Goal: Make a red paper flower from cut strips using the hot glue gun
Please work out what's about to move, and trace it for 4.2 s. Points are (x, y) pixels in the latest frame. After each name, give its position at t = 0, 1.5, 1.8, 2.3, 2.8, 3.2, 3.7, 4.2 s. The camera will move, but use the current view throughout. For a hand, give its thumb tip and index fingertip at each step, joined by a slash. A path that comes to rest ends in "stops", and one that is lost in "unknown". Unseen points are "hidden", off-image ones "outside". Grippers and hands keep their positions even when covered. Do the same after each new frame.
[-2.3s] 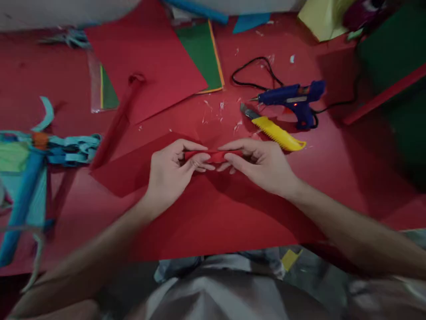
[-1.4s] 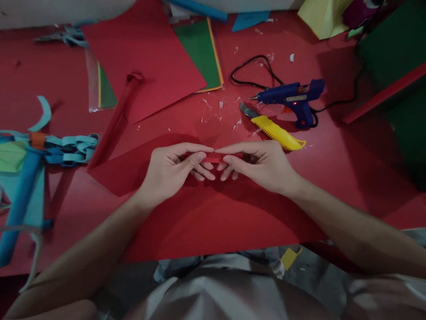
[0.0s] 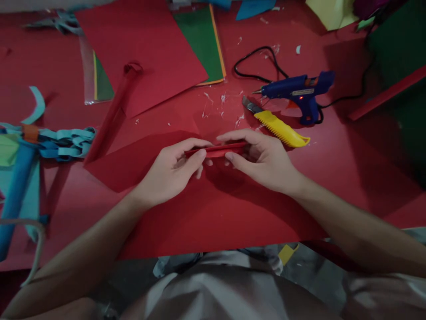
folded red paper strip: (216, 151) (216, 162) (216, 161) (216, 161) (216, 158) (215, 158) (220, 154) (213, 152)
left hand: (209, 150)/(213, 150) (205, 147)/(209, 142) (205, 153)/(208, 140) (212, 150)/(211, 145) (208, 149)/(209, 146) (208, 146)/(206, 147) (215, 160)/(215, 157) (209, 143)/(204, 140)
right hand: (223, 156)/(216, 142) (228, 147)/(219, 144) (226, 154)/(218, 146) (231, 153)/(216, 149) (225, 150)/(216, 144) (224, 152)/(215, 142) (226, 152)/(215, 141) (221, 159)/(213, 147)

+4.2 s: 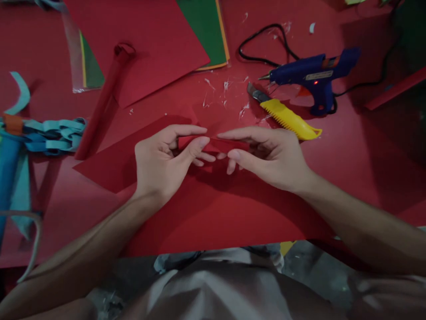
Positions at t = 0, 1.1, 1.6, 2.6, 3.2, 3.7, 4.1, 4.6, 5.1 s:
folded red paper strip: (214, 145) (216, 151) (219, 152) (221, 158) (217, 147) (215, 145) (232, 166) (224, 166) (222, 153)
left hand: (210, 135)/(204, 132) (213, 154)/(219, 148) (215, 155)/(216, 155) (216, 157)/(219, 163) (197, 144)/(207, 152) (205, 144)/(207, 146) (236, 193)/(240, 198) (235, 157)/(232, 151) (222, 153)/(223, 166)
right hand: (224, 152)/(215, 139) (224, 158)/(216, 156) (225, 150)/(214, 151) (225, 153)/(223, 161) (233, 136)/(227, 146) (234, 140)/(230, 143) (226, 143)/(225, 129) (231, 142)/(236, 143) (228, 150)/(221, 139)

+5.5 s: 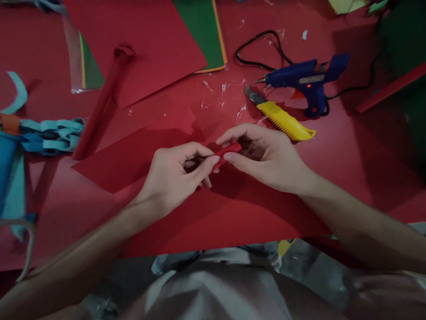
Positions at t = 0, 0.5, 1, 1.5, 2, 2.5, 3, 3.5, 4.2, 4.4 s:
folded red paper strip: (220, 156) (221, 157) (220, 159) (217, 148) (216, 144) (215, 148) (221, 159) (216, 153) (231, 142) (227, 143)
left hand: (219, 157)/(215, 166) (222, 159)/(217, 167) (224, 166)/(215, 183) (211, 145)/(203, 154) (207, 138)/(210, 136) (211, 146)/(208, 139) (218, 161)/(221, 166) (208, 150)/(214, 154) (211, 160)/(215, 171) (212, 157)/(215, 166)
right hand: (219, 155)/(217, 146) (218, 156)/(238, 162) (217, 157)/(236, 166) (228, 146)/(246, 156) (232, 148)/(217, 141) (233, 164)/(222, 163) (218, 166)/(223, 171) (231, 154)/(218, 162) (280, 93)/(246, 115) (244, 125)/(240, 125)

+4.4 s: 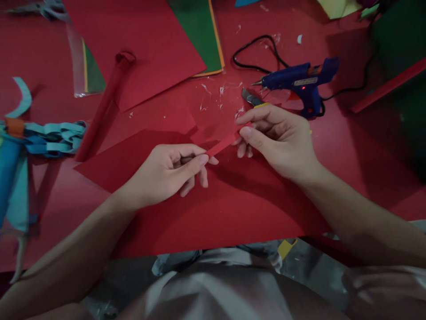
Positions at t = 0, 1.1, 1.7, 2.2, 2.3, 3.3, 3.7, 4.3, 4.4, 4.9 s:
folded red paper strip: (225, 143) (205, 165) (206, 155) (206, 141) (214, 143) (218, 133) (220, 126) (222, 130) (222, 136) (196, 152)
left hand: (210, 157)/(213, 167) (208, 154)/(192, 181) (204, 170)/(209, 174) (211, 149)/(204, 162) (211, 144)/(204, 161) (210, 142)/(211, 135) (204, 129)/(200, 124) (217, 145)/(211, 137) (225, 155)/(213, 156) (204, 129)/(205, 151)
right hand: (240, 126)/(237, 126) (217, 185)/(200, 183) (199, 155)/(198, 148) (206, 141)/(203, 143) (216, 145)/(202, 142) (222, 143)/(227, 146) (243, 130)/(252, 127) (238, 121)/(228, 104) (241, 121)/(224, 106) (207, 179)/(197, 170)

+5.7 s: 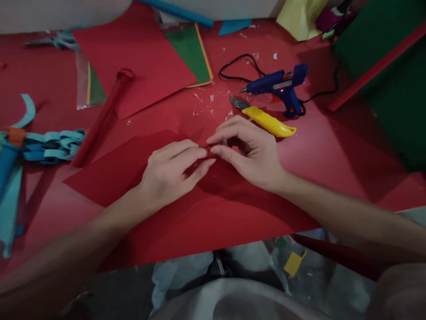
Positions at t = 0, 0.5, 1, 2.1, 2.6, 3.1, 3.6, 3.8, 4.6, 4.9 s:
folded red paper strip: (209, 152) (207, 135) (217, 149) (233, 156) (232, 160) (225, 158) (223, 155) (229, 148) (223, 130) (224, 128)
rolled red paper tube with looped end: (102, 116) (102, 116) (102, 116) (151, 142) (143, 137) (156, 151) (163, 151) (161, 150) (145, 151) (148, 146)
left hand: (212, 158)/(208, 163) (200, 148)/(207, 148) (118, 86)/(98, 65) (173, 145)/(188, 136) (168, 139)/(186, 129) (181, 135)/(192, 117) (188, 142)/(195, 121) (181, 142)/(195, 123) (200, 145)/(206, 143) (207, 147)/(211, 146)
right hand: (209, 149)/(207, 148) (212, 145)/(210, 133) (219, 141)/(219, 114) (216, 134)/(206, 121) (207, 146)/(207, 138) (202, 141)/(214, 131) (205, 137)/(215, 132) (217, 128)/(217, 123) (231, 118)/(227, 107) (234, 121)/(230, 108)

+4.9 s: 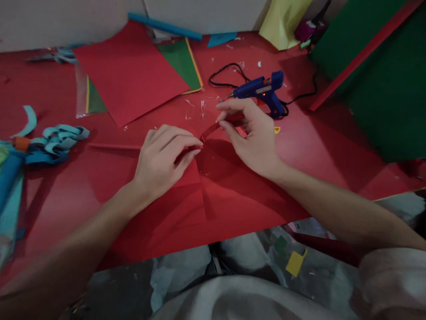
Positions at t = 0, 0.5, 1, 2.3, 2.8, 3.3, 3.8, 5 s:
folded red paper strip: (212, 130) (210, 124) (207, 131) (200, 137) (200, 137) (195, 136) (196, 141) (191, 139)
rolled red paper tube with looped end: (142, 148) (144, 147) (140, 147) (141, 141) (146, 144) (135, 148) (140, 144) (141, 137)
blue hot glue gun: (261, 89) (261, 89) (261, 89) (261, 89) (261, 89) (261, 89) (261, 89) (280, 66)
left hand: (198, 148)/(201, 147) (201, 150)/(202, 146) (199, 150)/(198, 143) (192, 137)/(199, 127) (195, 136)/(190, 138) (189, 132)/(185, 124) (195, 138)/(192, 132) (183, 131)/(181, 125)
right hand: (220, 123)/(215, 112) (221, 120)/(220, 111) (219, 126)/(213, 116) (200, 137)/(204, 127) (201, 135)/(200, 124) (201, 134)/(205, 132) (196, 142)/(200, 144) (274, 78)/(274, 76)

